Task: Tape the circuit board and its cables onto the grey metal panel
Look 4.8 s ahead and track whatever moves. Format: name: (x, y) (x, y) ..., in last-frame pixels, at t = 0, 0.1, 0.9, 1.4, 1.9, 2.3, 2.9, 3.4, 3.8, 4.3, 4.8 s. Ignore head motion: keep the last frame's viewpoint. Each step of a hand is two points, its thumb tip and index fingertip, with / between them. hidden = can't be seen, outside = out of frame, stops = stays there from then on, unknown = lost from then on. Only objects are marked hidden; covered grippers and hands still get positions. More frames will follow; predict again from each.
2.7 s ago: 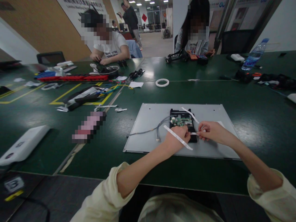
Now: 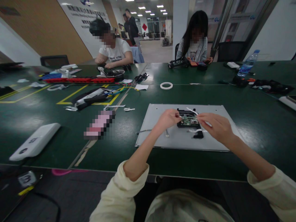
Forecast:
long white tape strip: (186, 113) (185, 112) (178, 113) (180, 109) (183, 108) (179, 107) (172, 117) (172, 117) (172, 117) (176, 112) (176, 113)
left hand: (180, 118)/(178, 121) (175, 117)/(173, 118) (171, 113)/(170, 113) (168, 107)/(168, 110) (165, 120)/(172, 119) (166, 120)/(170, 121) (166, 120)/(171, 117) (168, 119)/(173, 113) (168, 118)/(174, 113) (168, 118)/(173, 107) (168, 118)/(173, 107)
right hand: (201, 123)/(197, 121) (201, 120)/(198, 118) (189, 113)/(186, 113) (193, 108)/(191, 109) (194, 109)/(192, 108) (185, 113)/(183, 111) (175, 125)/(174, 125) (177, 124)/(175, 123) (177, 125)/(175, 124) (183, 115)/(182, 116) (186, 113)/(185, 113)

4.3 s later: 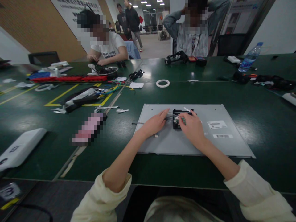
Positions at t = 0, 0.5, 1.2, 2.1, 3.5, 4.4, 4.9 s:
long white tape strip: (172, 115) (172, 116) (171, 118) (171, 119) (170, 120) (169, 123) (169, 123)
left hand: (164, 121)/(169, 109) (164, 121)/(169, 108) (164, 122)/(170, 114) (165, 123)/(175, 115) (169, 125)/(173, 115) (167, 117)/(169, 110) (169, 124)/(173, 113)
right hand: (180, 119)/(179, 119) (183, 117)/(182, 116) (176, 124)/(175, 122) (170, 131)/(170, 130) (167, 138)/(168, 135) (162, 155)/(154, 151) (161, 156)/(156, 151)

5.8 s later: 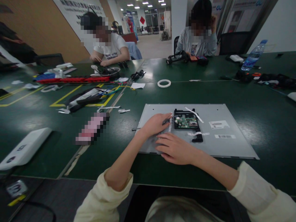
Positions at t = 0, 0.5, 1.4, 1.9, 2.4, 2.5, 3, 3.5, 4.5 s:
grey metal panel: (191, 128) (191, 128) (191, 128) (191, 128) (192, 127) (194, 126) (207, 122) (234, 118) (258, 117)
circuit board in black holder with cables: (186, 120) (186, 120) (186, 120) (186, 120) (187, 120) (188, 119) (201, 113) (228, 110) (258, 114)
long white tape strip: (171, 123) (171, 123) (171, 123) (171, 123) (171, 118) (172, 117) (186, 107) (216, 100) hidden
white tape strip: (196, 113) (196, 113) (196, 113) (196, 113) (196, 113) (197, 112) (211, 109) (239, 110) (275, 122)
white tape strip: (198, 133) (198, 133) (198, 133) (198, 133) (199, 132) (199, 131) (207, 124) (228, 121) hidden
left hand: (169, 123)/(173, 115) (168, 122)/(173, 114) (168, 121)/(173, 115) (165, 116)/(168, 108) (158, 110)/(160, 103) (157, 110)/(159, 103) (157, 110)/(159, 103) (160, 113)/(162, 105) (167, 119)/(170, 114)
right hand: (162, 156)/(157, 151) (163, 156)/(158, 152) (163, 156)/(157, 151) (165, 159)/(158, 150) (168, 153)/(160, 140) (168, 149)/(161, 137) (175, 128)/(174, 118) (197, 110)/(200, 104) (227, 112)/(235, 107)

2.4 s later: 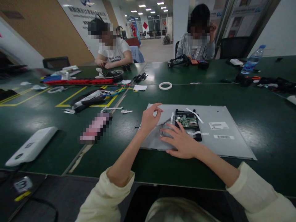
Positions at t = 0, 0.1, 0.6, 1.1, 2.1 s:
grey metal panel: (192, 128) (194, 127) (207, 123) (234, 120) (257, 119)
circuit board in black holder with cables: (187, 121) (188, 120) (201, 114) (228, 112) (257, 116)
long white tape strip: (172, 119) (173, 117) (187, 108) (216, 102) hidden
white tape strip: (196, 114) (196, 114) (210, 110) (239, 112) (274, 124)
white tape strip: (198, 133) (198, 131) (207, 125) (227, 123) hidden
left hand: (159, 111)/(161, 105) (158, 111)/(160, 104) (158, 111)/(160, 104) (161, 114)/(163, 106) (168, 120)/(171, 115)
right hand: (168, 152)/(161, 140) (168, 149)/(161, 137) (176, 128)/(174, 118) (197, 112)/(200, 106) (227, 114)/(234, 109)

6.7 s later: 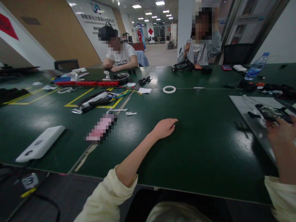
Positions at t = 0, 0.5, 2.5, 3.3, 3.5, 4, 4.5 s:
circuit board in black holder with cables: hidden (257, 105) (185, 129) stops
long white tape strip: hidden hidden (268, 114) (265, 110) (267, 109) (202, 104) (161, 139)
left hand: (175, 126)/(178, 121) (175, 126)/(178, 121) (180, 137)/(180, 126) (179, 138)/(179, 126) (179, 137)/(180, 126) (179, 138)/(180, 126) (175, 134)/(180, 128)

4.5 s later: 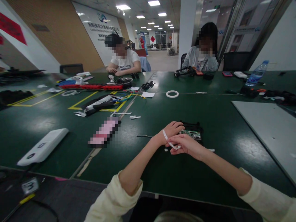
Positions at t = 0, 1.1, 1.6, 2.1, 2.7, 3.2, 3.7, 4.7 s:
left hand: (181, 138)/(186, 132) (185, 142)/(185, 129) (186, 142)/(185, 130) (186, 142)/(186, 130) (183, 141)/(186, 132) (182, 141)/(186, 131) (186, 142)/(186, 129) (186, 142)/(187, 130)

